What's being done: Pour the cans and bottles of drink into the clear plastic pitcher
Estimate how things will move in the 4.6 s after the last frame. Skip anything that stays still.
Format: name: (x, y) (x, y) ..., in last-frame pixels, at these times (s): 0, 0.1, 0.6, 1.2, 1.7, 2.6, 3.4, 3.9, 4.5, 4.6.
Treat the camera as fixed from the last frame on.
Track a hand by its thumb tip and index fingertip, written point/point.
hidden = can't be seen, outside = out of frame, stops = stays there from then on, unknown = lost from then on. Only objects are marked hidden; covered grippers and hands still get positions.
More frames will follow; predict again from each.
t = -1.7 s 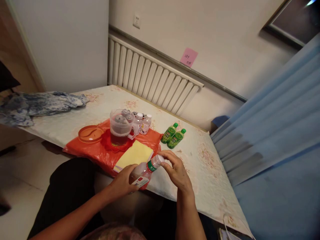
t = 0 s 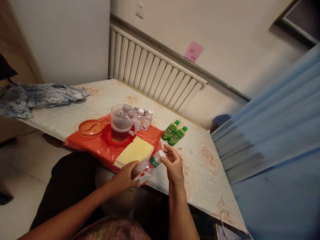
clear bottle with white label and green neck band: (148, 168) (148, 168) (149, 167) (147, 165) (152, 163) (186, 155) (184, 142) stops
left hand: (138, 183)/(142, 167) (138, 182)/(143, 166) (139, 182)/(144, 166) (143, 178)/(146, 162) (148, 177)/(150, 159) (142, 154)/(143, 149) stops
right hand: (160, 157)/(164, 146) (161, 156)/(165, 145) (164, 155)/(166, 144) (155, 161)/(160, 149) (149, 170)/(153, 156) (184, 157)/(189, 151) (182, 144)/(187, 141) (178, 150)/(181, 147) stops

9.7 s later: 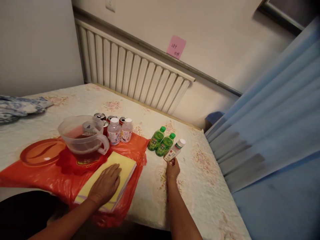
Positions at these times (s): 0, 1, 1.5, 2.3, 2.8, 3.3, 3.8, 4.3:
right hand: (169, 161)/(172, 156) (169, 162)/(171, 157) (169, 161)/(171, 157) (169, 161)/(171, 156) (169, 161)/(172, 156) (170, 165)/(173, 161) (156, 176)/(156, 172) (154, 175)/(155, 172)

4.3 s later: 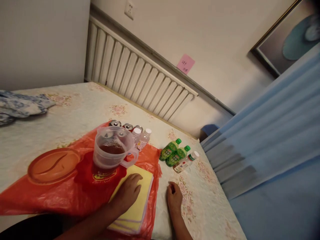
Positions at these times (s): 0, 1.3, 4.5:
clear bottle with yellow fruit label: (143, 139) (152, 149) (143, 189)
white bottle cap: (149, 131) (160, 143) hidden
left hand: (137, 184)/(143, 179) (139, 181)/(142, 171) (129, 211)/(140, 178)
right hand: (170, 187)/(169, 183) (158, 145)/(156, 140) (140, 176)/(139, 175)

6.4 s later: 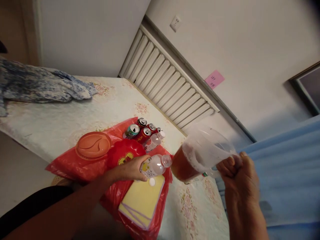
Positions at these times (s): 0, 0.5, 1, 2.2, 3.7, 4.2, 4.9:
clear bottle with yellow fruit label: (155, 165) (148, 154) (148, 155) (148, 157) hidden hidden (147, 160)
clear plastic pitcher: (199, 155) (190, 174) (185, 173) (183, 170) (183, 172) stops
left hand: (145, 178)/(152, 159) (143, 167)/(147, 152) stops
right hand: (237, 151)/(238, 167) (222, 161)/(224, 178) (211, 157)/(202, 154) (202, 151)/(196, 150) (200, 152)/(194, 152) stops

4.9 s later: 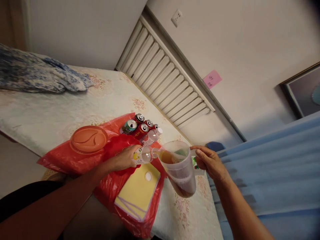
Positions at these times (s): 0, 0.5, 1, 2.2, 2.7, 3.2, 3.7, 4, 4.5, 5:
clear bottle with yellow fruit label: (144, 155) (143, 146) (125, 123) (139, 184) (167, 210) (170, 213) (169, 213) (170, 213) (170, 213) (172, 215)
white bottle cap: (149, 176) (149, 176) (149, 176) (163, 186) (229, 220) (227, 230) (229, 234) (233, 234) stops
clear plastic pitcher: (178, 168) (175, 165) (149, 144) (139, 142) stops
left hand: (139, 164)/(142, 151) (136, 158)/(141, 144) (127, 135)/(121, 120) (143, 201)/(134, 171) (166, 234)/(166, 199) (168, 236)/(169, 202) (166, 237)/(167, 204) (168, 237)/(168, 203) (168, 238)/(168, 203) outside/(170, 204)
right hand: (196, 150)/(190, 150) (203, 152)/(197, 156) (178, 142)/(178, 151) (154, 182)/(155, 178) (202, 199)/(199, 190) (197, 211)/(197, 201) (199, 215)/(199, 207) (203, 217)/(199, 203) (205, 216)/(197, 195) (205, 215)/(198, 198)

